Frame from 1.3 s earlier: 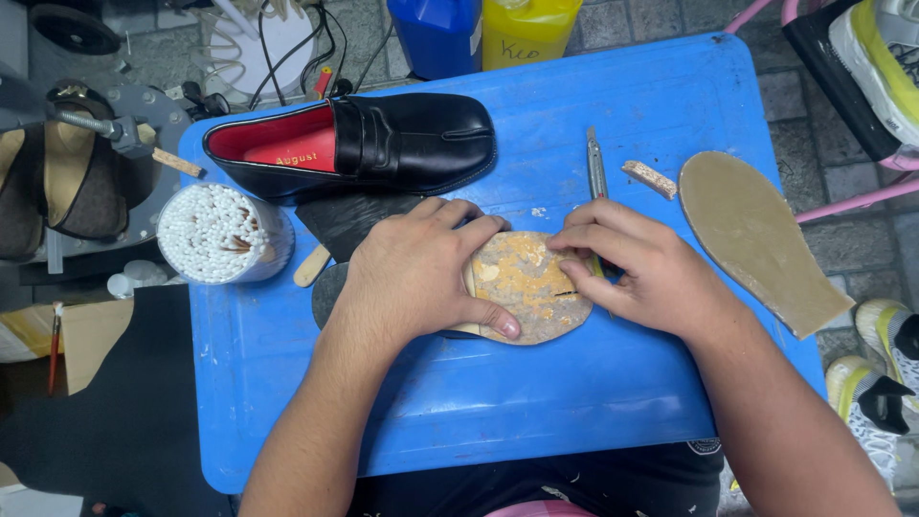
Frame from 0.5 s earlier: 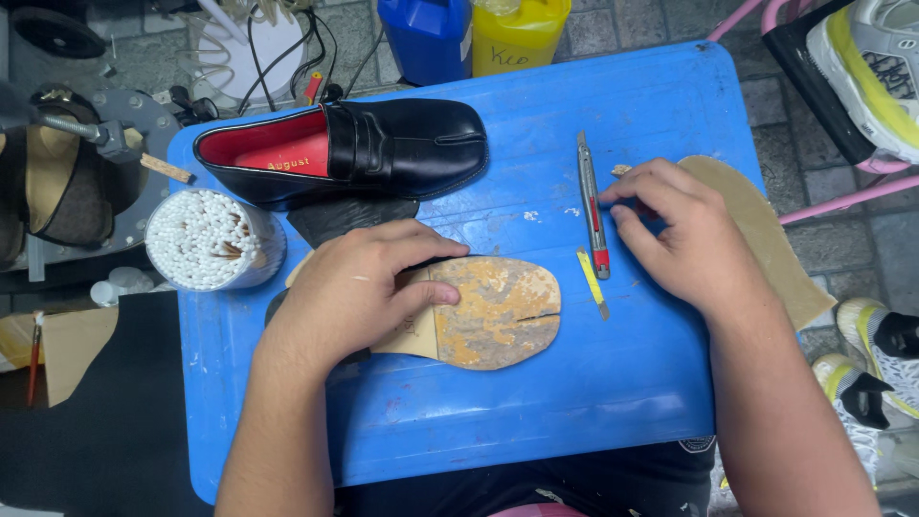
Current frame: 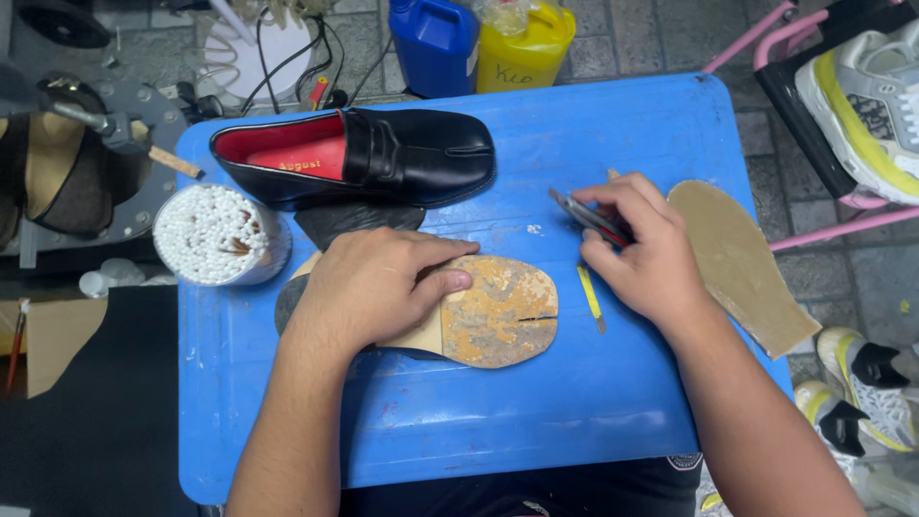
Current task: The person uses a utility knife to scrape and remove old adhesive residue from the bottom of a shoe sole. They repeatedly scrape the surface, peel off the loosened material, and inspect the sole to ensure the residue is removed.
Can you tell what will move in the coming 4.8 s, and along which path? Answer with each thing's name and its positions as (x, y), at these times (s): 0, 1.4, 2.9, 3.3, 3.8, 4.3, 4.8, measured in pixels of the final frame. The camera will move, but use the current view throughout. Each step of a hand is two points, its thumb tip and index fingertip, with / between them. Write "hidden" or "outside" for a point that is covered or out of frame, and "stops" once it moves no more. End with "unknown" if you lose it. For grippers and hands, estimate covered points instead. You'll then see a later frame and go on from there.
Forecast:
red and silver utility knife: (599, 223) hidden (579, 215) stops
right hand: (590, 236)/(582, 196) (539, 289)/(509, 256) (517, 269)/(514, 259) (522, 282)/(515, 261) (527, 277)/(521, 261) (524, 286)/(515, 265) (519, 270)/(524, 261)

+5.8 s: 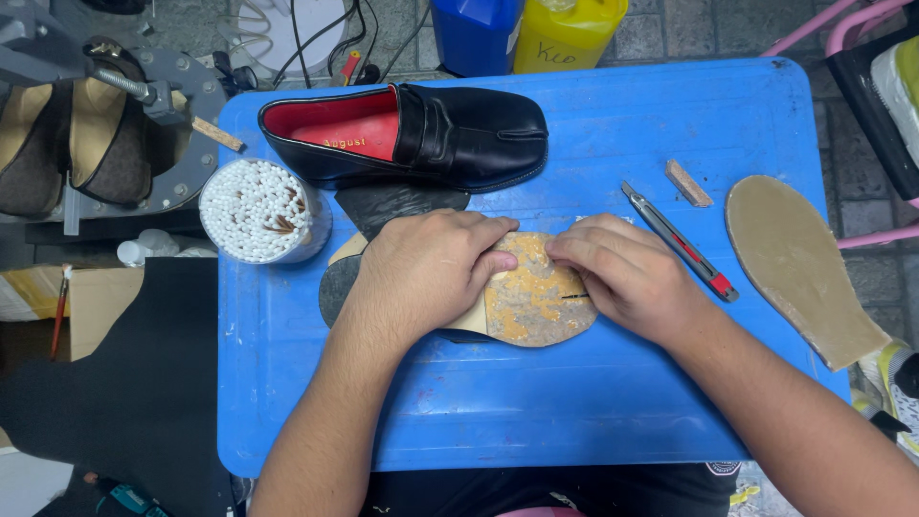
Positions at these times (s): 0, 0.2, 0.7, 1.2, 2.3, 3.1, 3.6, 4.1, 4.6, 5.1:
black loafer with worn, glue-stained tan sole: (462, 289) (462, 289) (463, 291) (464, 286) (462, 289) (450, 292) (444, 289) (439, 291) (429, 290) (431, 290)
left hand: (515, 260)/(509, 228) (516, 260)/(510, 228) (516, 259)/(515, 231) (515, 260)/(517, 224) (509, 258)/(516, 231) (571, 316)/(547, 272) (553, 282)/(551, 250) (546, 249)/(542, 229) (542, 273)/(532, 248) (537, 234)/(520, 227)
right hand: (568, 262)/(557, 245) (567, 260)/(555, 250) (570, 271)/(574, 259) (565, 270)/(555, 222) (580, 277)/(587, 267) (566, 326)/(547, 217) (557, 317)/(548, 205) (546, 310)/(542, 204) (540, 308)/(540, 206) (535, 306)/(537, 208)

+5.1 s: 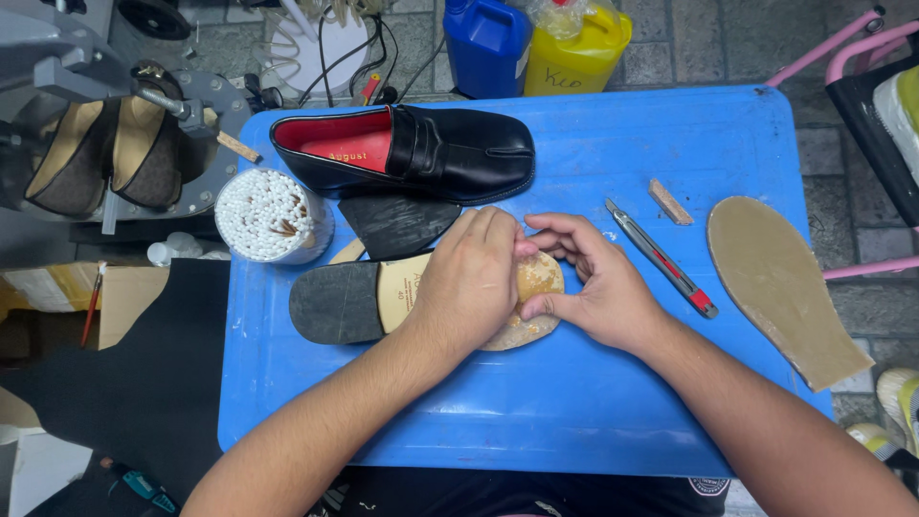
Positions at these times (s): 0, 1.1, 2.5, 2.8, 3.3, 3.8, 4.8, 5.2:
black loafer with worn, glue-stained tan sole: (425, 297) (426, 306) (438, 309) (441, 313) (473, 317) (466, 339) stops
left hand: (525, 246)/(509, 240) (506, 235)/(501, 239) (524, 256)/(519, 257) (525, 258)/(519, 254) (508, 311)/(508, 287) (554, 330)/(552, 308) (515, 323)/(503, 314) (460, 336)/(457, 320)
right hand: (525, 316)/(528, 223) (554, 240)/(548, 248) (521, 297)/(535, 272) (536, 278)/(542, 274) (578, 271)/(560, 255) (576, 279)/(556, 261) (566, 280)/(545, 261) (571, 281)/(548, 266)

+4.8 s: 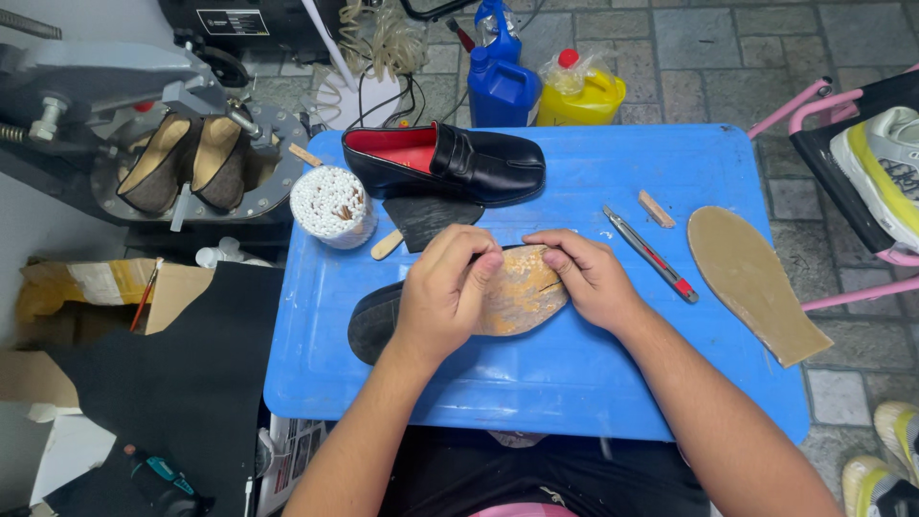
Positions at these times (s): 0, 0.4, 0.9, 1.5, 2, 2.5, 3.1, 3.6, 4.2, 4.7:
red and silver utility knife: (650, 256) (650, 256) (650, 256) (650, 256) (621, 225) (617, 240) (542, 275) (541, 280) (545, 273) (538, 281)
left hand: (500, 257)/(491, 252) (456, 276)/(455, 263) (459, 278)/(454, 266) (469, 277)/(463, 260) (460, 282)/(455, 251) (457, 262)/(457, 234) (463, 279)/(464, 244) stops
right hand: (546, 252)/(529, 239) (550, 251)/(532, 242) (553, 251)/(537, 246) (551, 240)/(533, 237) (618, 228)/(626, 208) (587, 238)/(589, 215) (501, 283)/(505, 267) (498, 279)/(510, 275) (508, 267)/(516, 258) (498, 281)/(510, 275)

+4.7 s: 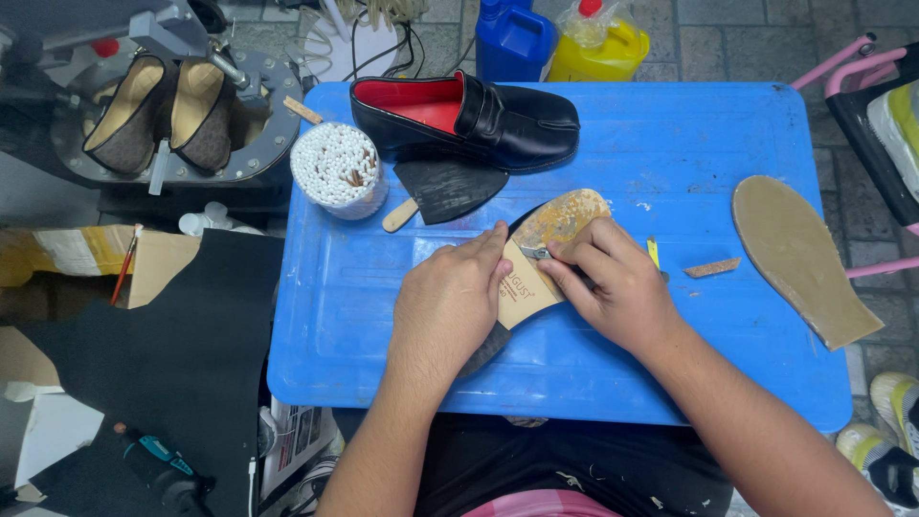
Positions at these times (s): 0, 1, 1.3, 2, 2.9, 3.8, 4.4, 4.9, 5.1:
red and silver utility knife: (582, 266) (585, 261) (599, 253) (599, 257) (614, 265) stops
left hand: (510, 263)/(503, 224) (510, 262)/(503, 222) (509, 262)/(501, 220) (507, 227)/(501, 214) (523, 236)/(540, 226) (517, 236)/(538, 224) (546, 323)/(539, 223) stops
right hand: (544, 267)/(558, 260) (548, 259)/(531, 230) (563, 238)/(550, 214) (562, 252)/(553, 224) (575, 276)/(562, 256) (572, 264)/(551, 238) (572, 276)/(565, 257) stops

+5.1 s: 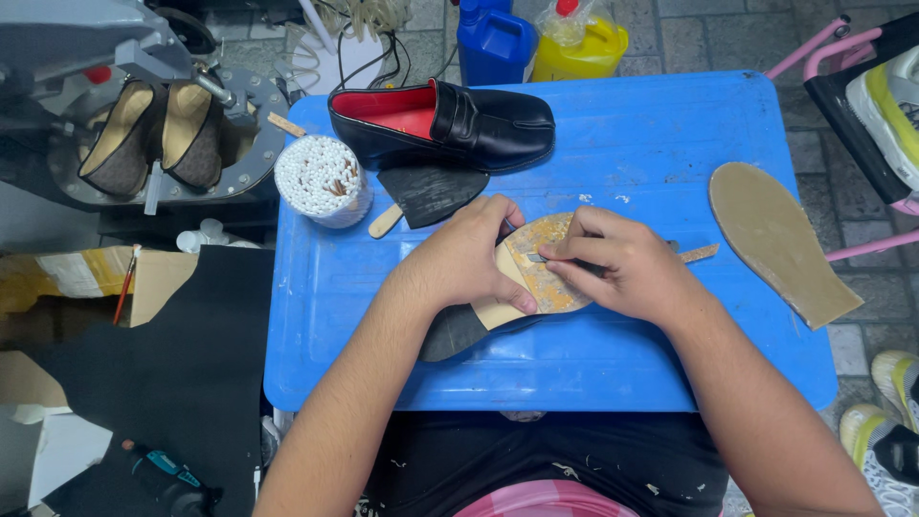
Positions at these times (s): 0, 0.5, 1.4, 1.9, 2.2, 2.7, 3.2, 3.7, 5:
left hand: (532, 317)/(518, 228) (532, 316)/(503, 240) stops
right hand: (554, 270)/(546, 252) (548, 268)/(542, 250) (544, 266)/(540, 245) (548, 270)/(522, 243) (546, 244)/(530, 221) (540, 270)/(526, 246) (545, 259)/(525, 240) (550, 267)/(531, 241) (552, 270)/(525, 240)

